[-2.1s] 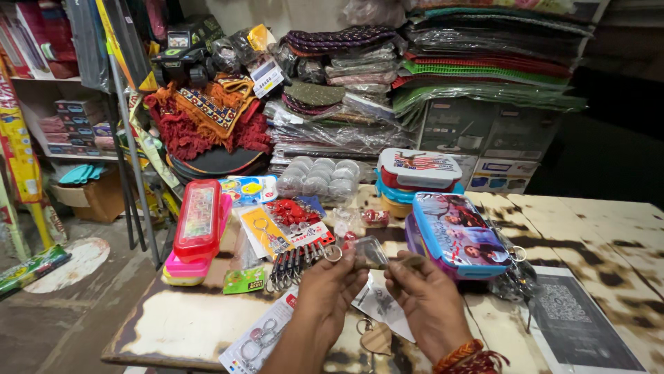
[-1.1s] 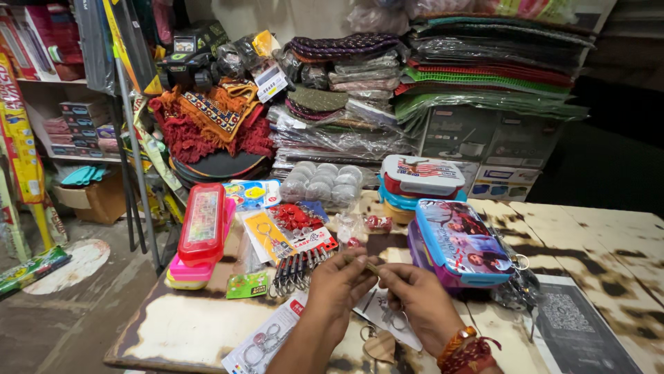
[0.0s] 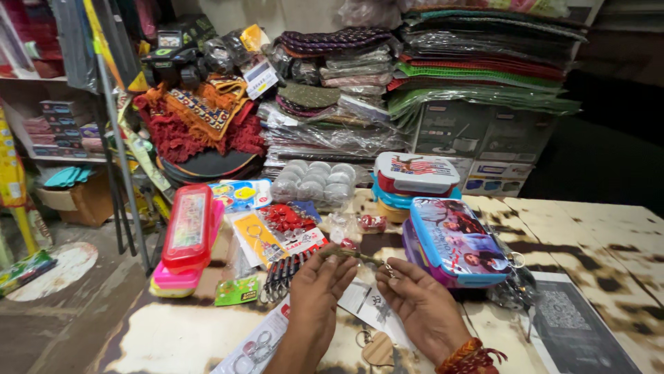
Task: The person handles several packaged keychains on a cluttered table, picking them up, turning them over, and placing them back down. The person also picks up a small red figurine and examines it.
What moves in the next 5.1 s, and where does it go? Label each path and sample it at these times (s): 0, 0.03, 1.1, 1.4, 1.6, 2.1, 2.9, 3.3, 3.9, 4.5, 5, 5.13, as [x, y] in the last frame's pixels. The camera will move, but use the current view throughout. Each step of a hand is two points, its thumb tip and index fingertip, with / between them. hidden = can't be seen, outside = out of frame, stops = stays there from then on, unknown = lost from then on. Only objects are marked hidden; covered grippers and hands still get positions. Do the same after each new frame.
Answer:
right hand: [396, 279]/[390, 264] [395, 279]/[389, 265] [399, 276]/[396, 267] [406, 273]/[397, 272] [402, 270]/[392, 268] [397, 265]/[386, 265] [378, 279]/[375, 274] [372, 277]/[375, 271] [380, 270]/[372, 275] [380, 274]/[373, 273] [385, 279]/[381, 273] [392, 277]/[392, 272]

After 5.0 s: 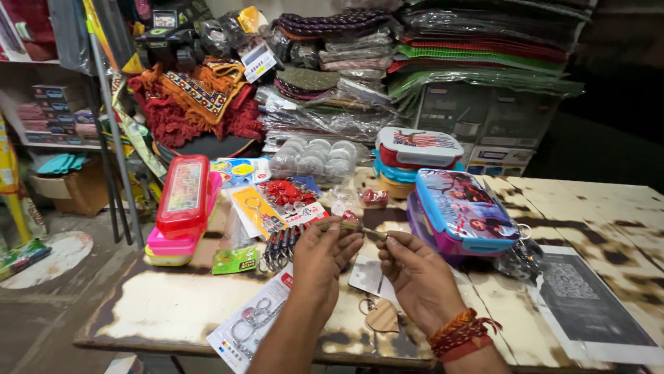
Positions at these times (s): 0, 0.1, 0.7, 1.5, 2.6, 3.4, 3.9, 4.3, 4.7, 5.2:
bronze dagger-shaped keychain: [366, 232] [366, 231] [369, 230] [377, 218] [380, 199] [385, 222] [397, 233] [401, 226] [402, 226] [402, 236]
clear plastic blister cover: hidden hidden hidden hidden hidden hidden hidden hidden [353, 258] [369, 261]
left hand: [333, 226]/[338, 221] [332, 224]/[338, 219] [332, 224]/[334, 220] [340, 230]/[346, 223] [355, 233]/[360, 228] [358, 236]/[363, 232] [383, 259]/[369, 259] [374, 269]/[361, 265] [350, 253]/[347, 244] [350, 243]/[356, 241]
right hand: [394, 242]/[390, 236] [401, 240]/[400, 235] [424, 230]/[418, 230] [408, 203]/[396, 203] [414, 146]/[401, 149] [388, 208]/[387, 215] [401, 224]/[400, 229] [413, 214]/[400, 224] [424, 214]/[421, 214] [411, 226]/[437, 185]

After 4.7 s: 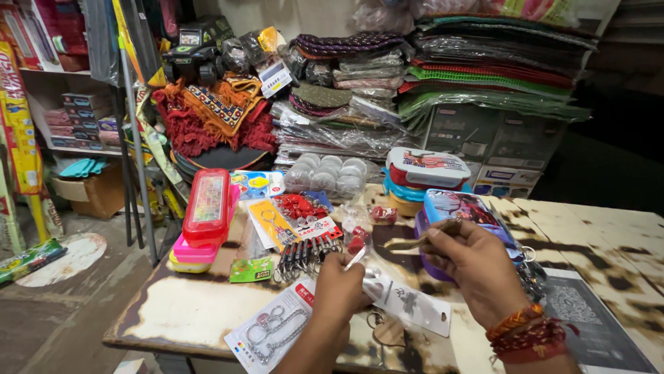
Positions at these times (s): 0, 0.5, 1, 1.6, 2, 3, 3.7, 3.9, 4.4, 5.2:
bronze dagger-shaped keychain: [414, 243] [414, 253] [406, 249] [383, 279] [391, 278] [389, 286] [386, 281] [374, 276] [366, 264] [366, 258]
clear plastic blister cover: [365, 272] [381, 275] [374, 270] [370, 266] [378, 269] [375, 268] [375, 270] [368, 264] [357, 253] [357, 249]
white printed backing card: [411, 304] [411, 304] [411, 304] [411, 304] [411, 304] [411, 304] [411, 304] [411, 304] [394, 287] [474, 242]
left hand: [363, 267]/[360, 258] [363, 258]/[369, 255] [349, 266]/[355, 256] [357, 271]/[363, 257] [358, 272]/[360, 262] [367, 271]/[365, 261] [357, 270]/[354, 261] [347, 265]/[348, 258] [341, 257]/[344, 247] [336, 253]/[338, 246]
right hand: [436, 233]/[433, 233] [424, 244]/[449, 206] [423, 243]/[417, 234] [393, 280]/[394, 271] [426, 243]/[420, 244] [406, 270]/[397, 261] [431, 273]/[428, 268] [416, 305]/[419, 290] [404, 319]/[420, 291] [448, 269]/[461, 256]

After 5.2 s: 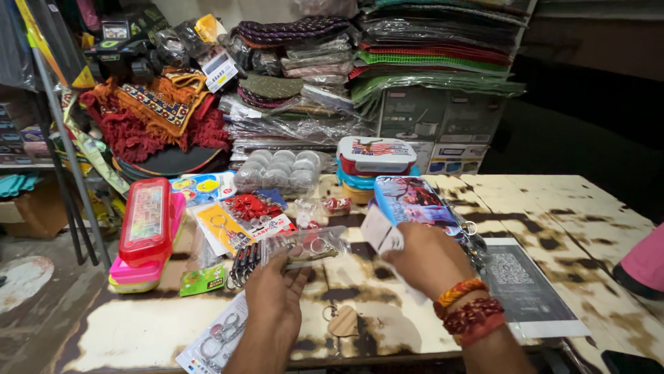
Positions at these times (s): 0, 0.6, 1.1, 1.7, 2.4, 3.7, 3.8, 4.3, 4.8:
bronze dagger-shaped keychain: [313, 255] [343, 278] [341, 277] [317, 261] [294, 246] [279, 233] [280, 233] [280, 233] [285, 233]
clear plastic blister cover: [304, 247] [336, 264] [339, 268] [324, 268] [278, 233] [269, 223] [270, 224] [268, 223] [270, 218]
white printed backing card: [386, 239] [361, 232] [358, 253] [324, 252] [322, 241] [307, 245] [307, 245] [304, 254] [313, 251]
left hand: [283, 254]/[286, 246] [312, 257]/[319, 253] [310, 253]/[318, 253] [318, 236]/[327, 227] [273, 220]/[293, 209] [262, 217]/[279, 209] [260, 218]/[277, 209] [258, 217]/[284, 207] [264, 215]/[290, 206]
right hand: [386, 257]/[398, 243] [370, 230]/[370, 218] [366, 245]/[365, 230] [336, 244]/[342, 232] [359, 251]/[357, 245] [331, 269]/[317, 237] [331, 270]/[316, 236] [328, 278]/[313, 247] [333, 276]/[319, 244]

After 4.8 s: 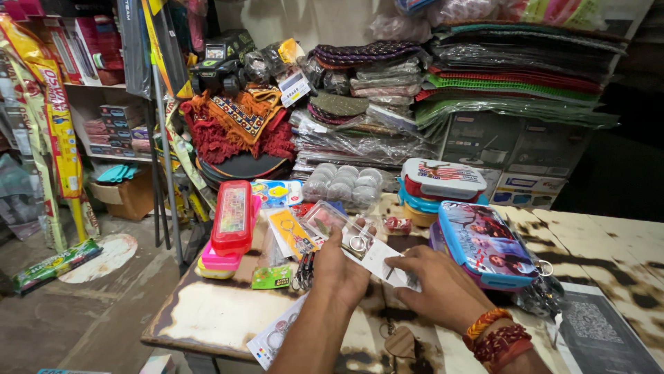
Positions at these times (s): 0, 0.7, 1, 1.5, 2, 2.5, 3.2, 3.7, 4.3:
clear plastic blister cover: [338, 229] [345, 233] [357, 243] [354, 232] [384, 275] [385, 272] [382, 268] [391, 271] [379, 268]
left hand: [333, 226]/[357, 219] [350, 239]/[370, 234] [368, 250]/[374, 238] [372, 246]/[387, 242] [371, 248]/[379, 241] [362, 247]/[361, 238] [346, 242]/[348, 235] [357, 246]/[360, 243] [344, 259]/[340, 251]
right hand: [398, 294]/[386, 261] [391, 299]/[387, 258] [389, 292]/[398, 251] [398, 266]/[397, 261] [407, 275]/[404, 274] [411, 274]/[399, 272] [414, 275]/[404, 276] [428, 271]/[420, 268] [422, 266]/[417, 259]

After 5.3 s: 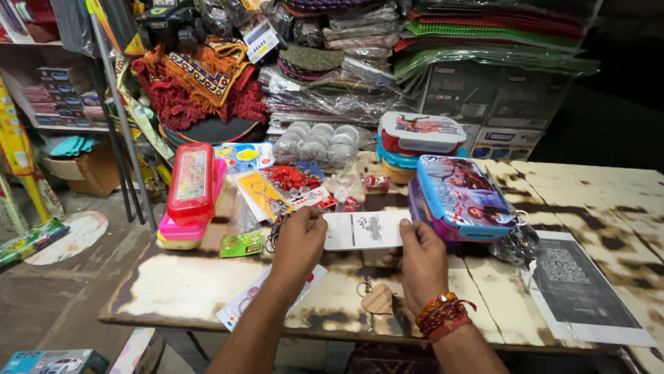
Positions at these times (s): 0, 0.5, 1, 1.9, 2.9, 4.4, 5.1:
clear plastic blister cover: [359, 231] [363, 232] [366, 236] [360, 232] [361, 231] [398, 231] [415, 234]
white printed backing card: [366, 230] [369, 231] [373, 234] [367, 230] [369, 229] [397, 227] [414, 230]
left hand: [323, 220]/[327, 217] [330, 219]/[329, 218] [334, 228]/[329, 232] [326, 225]/[327, 221] [324, 220]/[330, 213] [388, 241]/[381, 229] [410, 251]/[403, 246]
right hand: [406, 222]/[395, 228] [404, 220]/[395, 227] [405, 221]/[396, 225] [394, 223]/[391, 220] [395, 224]/[389, 221] [402, 266]/[402, 255] [426, 278]/[424, 272]

